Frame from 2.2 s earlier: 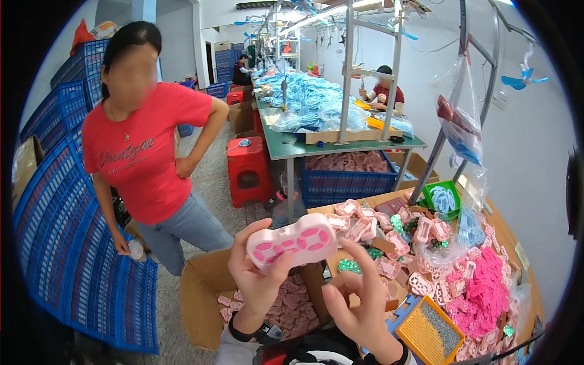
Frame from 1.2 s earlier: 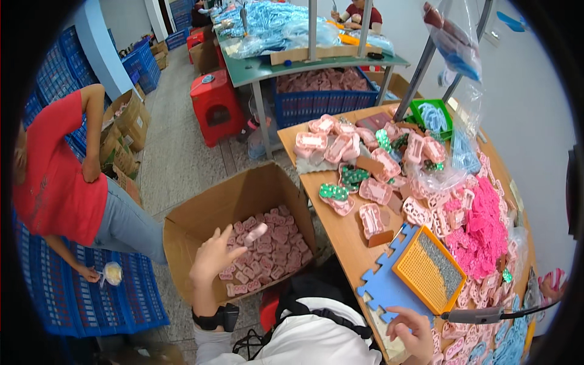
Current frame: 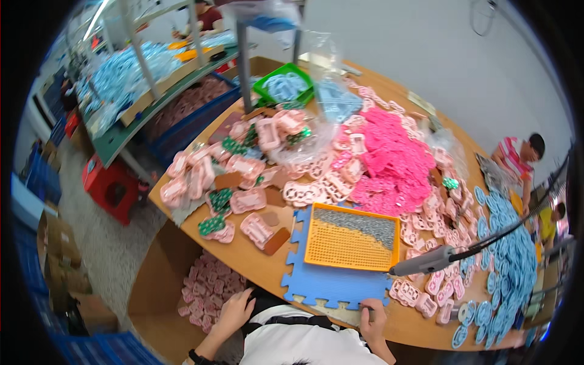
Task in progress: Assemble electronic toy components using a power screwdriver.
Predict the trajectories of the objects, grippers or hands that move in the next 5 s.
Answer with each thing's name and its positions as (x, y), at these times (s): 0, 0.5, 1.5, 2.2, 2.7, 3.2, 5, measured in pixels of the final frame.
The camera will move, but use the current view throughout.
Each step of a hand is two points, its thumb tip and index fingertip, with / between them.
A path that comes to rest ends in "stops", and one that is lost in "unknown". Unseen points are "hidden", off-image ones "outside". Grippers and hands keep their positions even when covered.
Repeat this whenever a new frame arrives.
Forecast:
left hand: (254, 302)/(251, 291) (229, 308)/(232, 297) (216, 268)/(226, 261) unknown
right hand: (364, 309)/(366, 305) (351, 341)/(358, 348) outside unknown

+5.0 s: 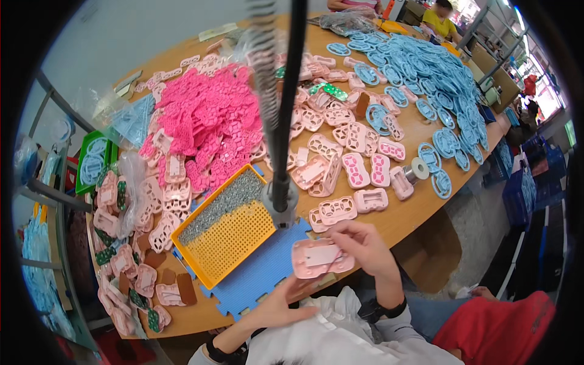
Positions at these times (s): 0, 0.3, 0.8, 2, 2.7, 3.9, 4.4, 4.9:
pink plastic controller back shell: (321, 257) (284, 269) (266, 272) (268, 268) (265, 269) stops
green circuit board: (301, 288) (255, 280) (250, 264) (258, 270) (256, 271) (260, 273) (262, 280) (269, 278)
left hand: (314, 308)/(314, 273) (264, 291)/(264, 284) (247, 277)/(242, 267) (256, 278)/(249, 266) (253, 279)/(246, 269) (258, 281)/(250, 270) (254, 287)/(251, 277) (256, 292)/(257, 280)
right hand: (337, 236)/(329, 234) (295, 257)/(289, 255) (269, 260)/(264, 254) (288, 284)/(279, 273) (291, 278)/(278, 270) (287, 271)/(279, 263) (274, 266)/(272, 253) (274, 265)/(276, 255)

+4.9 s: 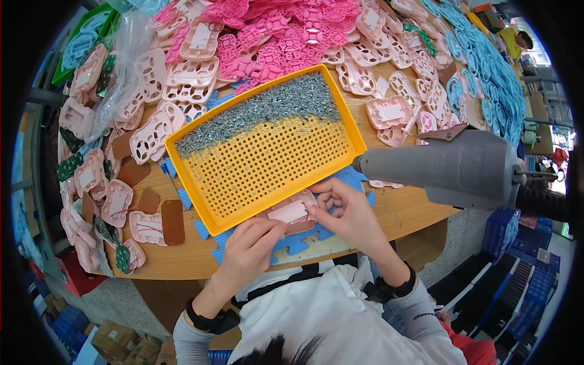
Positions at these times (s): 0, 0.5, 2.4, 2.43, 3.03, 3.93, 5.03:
left hand: (272, 239)/(282, 226) (273, 239)/(281, 224) (275, 231)/(275, 216) (275, 231)/(275, 216) (274, 234)/(278, 221) (272, 235)/(282, 218) (291, 244)/(298, 222)
right hand: (308, 209)/(312, 195) (309, 207)/(311, 198) (314, 238)/(307, 224) (314, 238)/(307, 224) (307, 235)/(306, 219) (311, 234)/(302, 219) (316, 234)/(309, 225)

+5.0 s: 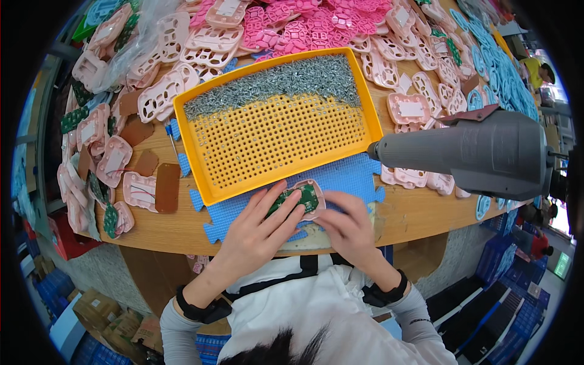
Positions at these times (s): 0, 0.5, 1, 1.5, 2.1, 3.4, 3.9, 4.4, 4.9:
pink plastic controller back shell: (301, 200) (301, 201) (303, 201) (305, 202) (290, 206) (295, 208) stops
gray power screwdriver: (470, 153) (470, 153) (470, 153) (470, 153) (463, 178) (300, 114) (375, 249) (352, 252) (376, 225)
left hand: (290, 230)/(300, 206) (294, 229)/(305, 206) (293, 230)/(306, 206) (291, 231)/(310, 206) (278, 237)/(293, 207) (283, 238)/(298, 210) (281, 237)/(297, 210) (282, 237)/(299, 211) (287, 236)/(300, 215)
right hand: (317, 223)/(312, 212) (324, 216)/(323, 202) (328, 215)/(326, 200) (448, 196)/(446, 166) (542, 285)/(483, 98) (389, 347)/(236, 35) (349, 263)/(355, 238) (321, 268)/(330, 241) (377, 266)/(387, 222)

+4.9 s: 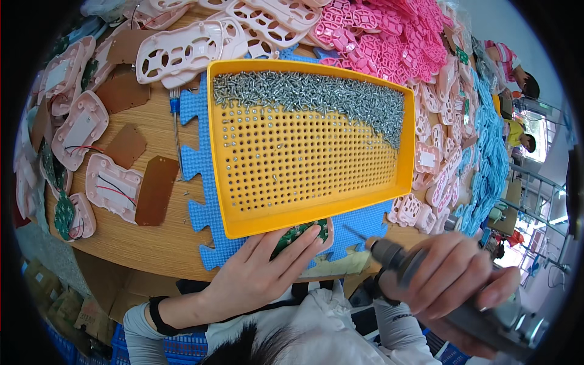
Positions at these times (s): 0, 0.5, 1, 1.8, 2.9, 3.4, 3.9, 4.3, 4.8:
gray power screwdriver: (452, 292) (460, 167) (422, 146) (433, 297) (450, 277) (402, 131) (401, 135) (414, 131) (428, 334)
left hand: (290, 265)/(311, 245) (292, 268)/(303, 250) (295, 269)/(302, 250) (294, 270)/(304, 251) (291, 267)/(302, 252) (296, 271)/(306, 251) (296, 269)/(302, 253) (294, 269)/(303, 251) (280, 266)/(278, 240)
right hand: (465, 323)/(480, 298) (499, 313)/(512, 87) (490, 313)/(390, 4) (424, 323)/(450, 304) outside/(508, 305) (494, 324)/outside (477, 305)/outside unknown

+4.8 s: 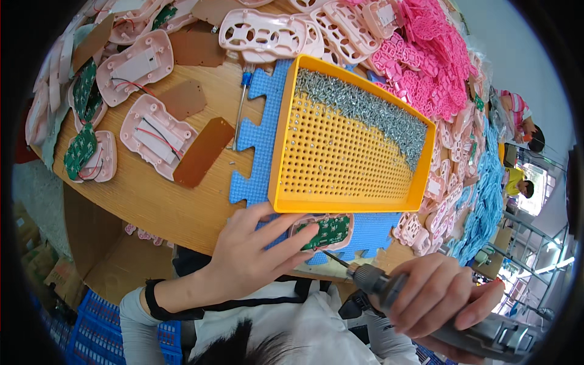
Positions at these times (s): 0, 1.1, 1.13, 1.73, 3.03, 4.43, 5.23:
gray power screwdriver: (443, 315) (362, 317) (361, 317) (445, 291) (414, 308) (369, 314) (405, 322)
left hand: (300, 255)/(309, 227) (298, 254)/(306, 225) (299, 255)/(305, 225) (303, 258)/(311, 226) (296, 259)/(315, 239) (299, 257)/(320, 239) (299, 257)/(323, 240)
right hand: outside/(476, 316) (365, 343)/(380, 329) (362, 342)/(378, 329) (460, 316)/(469, 291) (418, 343)/(422, 316) (367, 346)/(368, 329) outside/(428, 336)

